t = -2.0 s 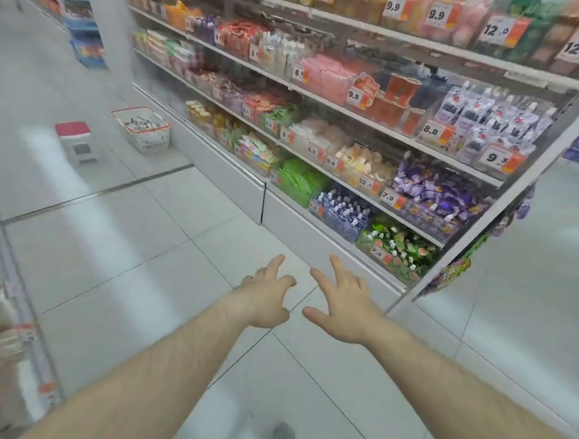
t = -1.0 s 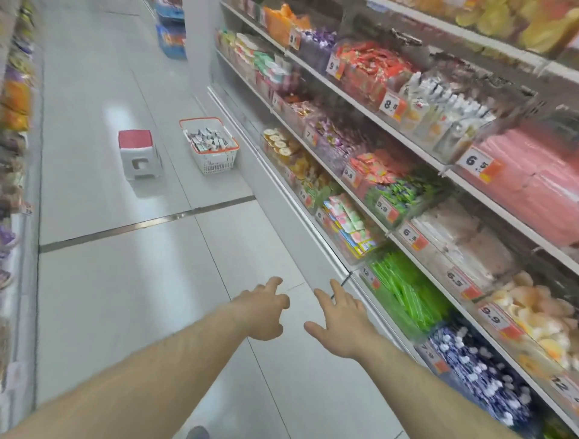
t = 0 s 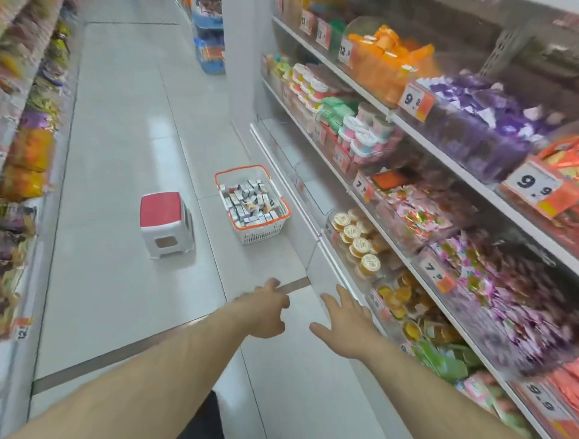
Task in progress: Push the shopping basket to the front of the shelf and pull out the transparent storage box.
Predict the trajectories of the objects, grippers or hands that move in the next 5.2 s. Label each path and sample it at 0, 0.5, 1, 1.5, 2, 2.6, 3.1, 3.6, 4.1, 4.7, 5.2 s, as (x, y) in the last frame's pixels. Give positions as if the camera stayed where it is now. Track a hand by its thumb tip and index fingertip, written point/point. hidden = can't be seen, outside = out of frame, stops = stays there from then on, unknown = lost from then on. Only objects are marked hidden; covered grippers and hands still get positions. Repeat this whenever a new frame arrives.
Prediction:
clear plastic storage box: (274, 136) (274, 136) (274, 136) (274, 136) (274, 136) (274, 136) (274, 136) (274, 136) (274, 136) (274, 115) (275, 123)
left hand: (277, 320)/(286, 301) (240, 179)/(251, 175) (247, 127)/(253, 129) (253, 111)/(260, 114) (250, 109)/(258, 113) (265, 132)/(272, 129) (269, 138)/(271, 135) (268, 138)/(271, 135) (269, 138)/(273, 134) (267, 117)/(265, 119) (263, 132)/(263, 134)
right hand: (311, 319)/(324, 290) (259, 178)/(276, 172) (266, 130)/(279, 132) (266, 117)/(279, 122) (253, 115)/(265, 121) (261, 134)/(271, 134) (268, 147)/(280, 144) (271, 149)/(282, 146) (274, 150)/(282, 149) stops

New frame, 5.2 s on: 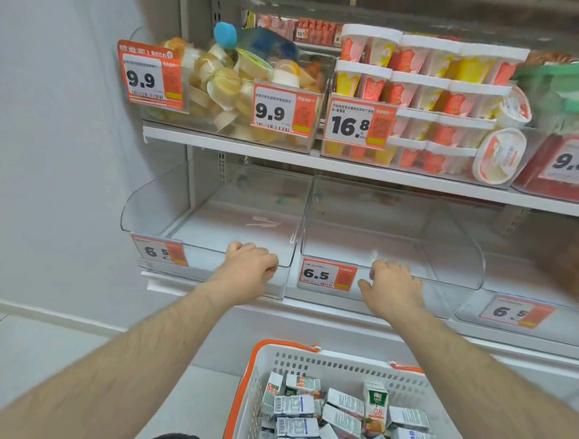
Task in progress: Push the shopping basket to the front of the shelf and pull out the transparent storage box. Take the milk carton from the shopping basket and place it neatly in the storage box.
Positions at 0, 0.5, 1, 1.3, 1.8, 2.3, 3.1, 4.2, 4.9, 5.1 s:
clear plastic storage box: (389, 249) (389, 248) (390, 256) (391, 269) (397, 269) stops
clear plastic storage box: (529, 276) (529, 276) (529, 276) (529, 276) (529, 276) (542, 282) (553, 292) stops
purple grape drink carton: hidden hidden hidden hidden hidden hidden hidden hidden (340, 362) (337, 344)
orange-print drink carton: hidden hidden hidden hidden hidden hidden hidden hidden (402, 397) (408, 376)
left hand: (268, 263)/(272, 269) (270, 285)/(269, 275) (278, 282)/(282, 258) (297, 284)/(290, 264) (386, 321)/(384, 264) (434, 349)/(443, 293) (430, 355)/(441, 304) outside/(330, 438) (342, 349)/(357, 335) (349, 314)/(357, 324)
right hand: (362, 275)/(373, 270) (366, 270)/(373, 271) (369, 274)/(373, 276) (370, 294)/(373, 292) (505, 296)/(511, 274) (531, 312)/(552, 304) (561, 356)/outside outside (399, 396)/(390, 377) (404, 357)/(403, 362)

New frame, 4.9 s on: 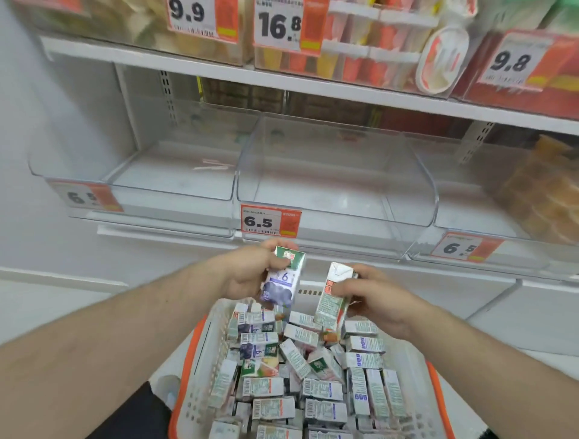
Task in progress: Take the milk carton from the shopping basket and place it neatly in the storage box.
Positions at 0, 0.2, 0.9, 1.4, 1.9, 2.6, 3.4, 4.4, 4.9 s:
purple grape drink carton: (283, 276) (275, 259) (311, 270) (271, 257) (233, 245) (220, 255) (222, 257) (233, 226) (284, 232)
orange-print drink carton: (335, 297) (341, 280) (343, 261) (331, 239) (302, 162) (259, 207) (264, 204) (257, 205) (257, 205)
left hand: (286, 265)/(299, 252) (287, 230)/(295, 239) (336, 292)/(352, 242) (338, 263)/(330, 220) (251, 203)/(215, 162) (245, 219)/(246, 191) (246, 221)/(250, 190) (235, 173)/(231, 153) (271, 164)/(292, 170)
right hand: (330, 295)/(327, 283) (338, 264)/(338, 270) (323, 280)/(344, 220) (316, 272)/(349, 212) (304, 168)/(306, 152) (263, 194)/(262, 204) (272, 190)/(271, 202) (274, 169)/(265, 175) (287, 234)/(291, 214)

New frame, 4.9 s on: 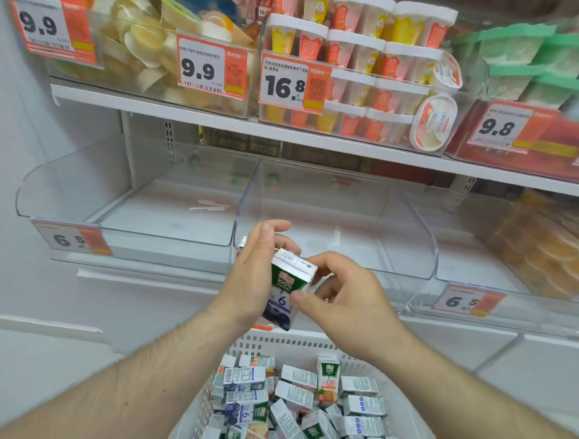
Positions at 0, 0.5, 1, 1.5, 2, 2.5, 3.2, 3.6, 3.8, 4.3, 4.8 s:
purple grape drink carton: (286, 290) (414, 287) (463, 267) (445, 298) (443, 293) (444, 287) stops
pink peach drink carton: (283, 418) (283, 418) (283, 418) (283, 418) (283, 418) (283, 418) (283, 418) (300, 403) (305, 364) (310, 327) (327, 365)
purple grape drink carton: (364, 426) (364, 426) (364, 426) (364, 426) (364, 426) (364, 426) (364, 426) (355, 393) (354, 368) (372, 317) (382, 303)
left hand: (274, 217)/(295, 224) (407, 304)/(416, 267) (417, 328)/(431, 299) (425, 321)/(431, 315) (423, 323)/(430, 313) (315, 356)/(324, 346) (278, 433)/(296, 405) (303, 408)/(299, 383) (310, 368)/(304, 351) (324, 308)/(322, 307) (387, 331)/(374, 303)
right hand: (288, 291)/(294, 270) (409, 268)/(413, 276) (459, 257)/(478, 269) (449, 273)/(452, 281) (440, 265)/(435, 273) (374, 331)/(373, 338) (338, 435)/(362, 407) (355, 375)/(351, 385) (360, 345)/(348, 360) (386, 323)/(363, 307) (391, 289)/(374, 293)

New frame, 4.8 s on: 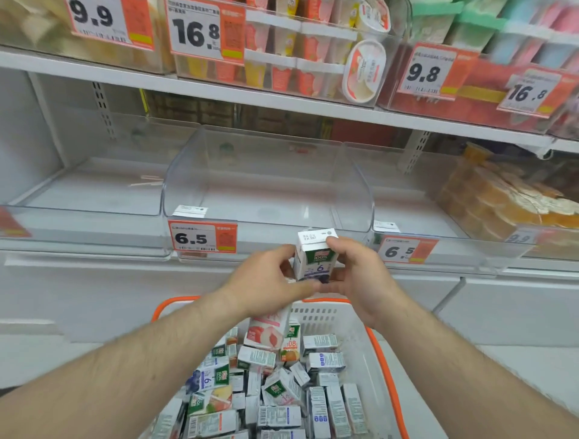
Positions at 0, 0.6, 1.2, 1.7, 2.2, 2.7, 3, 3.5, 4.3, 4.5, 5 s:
pink peach drink carton: (269, 321) (317, 290) (310, 297) (309, 296) (303, 289) (277, 261) (208, 230) outside outside outside outside
purple grape drink carton: (316, 256) (423, 199) (404, 231) (405, 238) (410, 240) stops
left hand: (320, 282)/(311, 258) (356, 247)/(338, 197) (338, 260)/(329, 212) (341, 257)/(322, 204) (304, 209)/(312, 216) (264, 243)/(269, 208) (230, 261)/(223, 223) outside outside outside outside
right hand: (322, 241)/(308, 247) (428, 188)/(433, 173) (399, 217)/(402, 214) (407, 208)/(407, 228) (343, 231)/(339, 230) (274, 270)/(288, 246) (210, 249)/(226, 221) (11, 160)/(4, 139) outside outside outside

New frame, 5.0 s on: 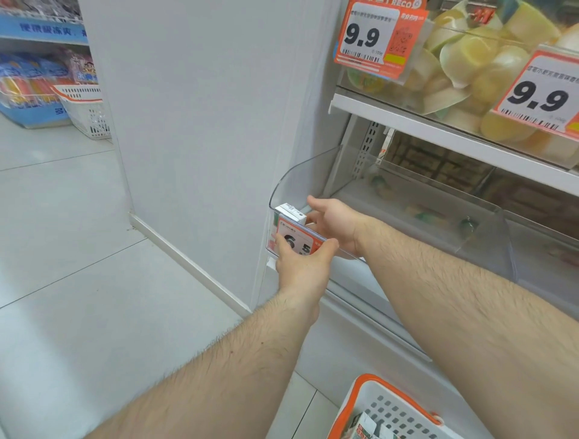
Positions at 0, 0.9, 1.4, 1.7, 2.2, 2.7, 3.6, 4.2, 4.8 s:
purple grape drink carton: outside outside outside outside outside outside outside (305, 312) (314, 325)
pink peach drink carton: outside outside outside outside outside outside outside (382, 220) (313, 238)
left hand: (339, 237)/(292, 223) (446, 384)/(449, 390) outside outside outside outside outside (332, 267)/(310, 238) (335, 283)/(309, 230)
right hand: (308, 197)/(295, 230) (472, 359)/(481, 398) outside outside outside outside outside (382, 222)/(385, 197) (319, 225)/(315, 236)

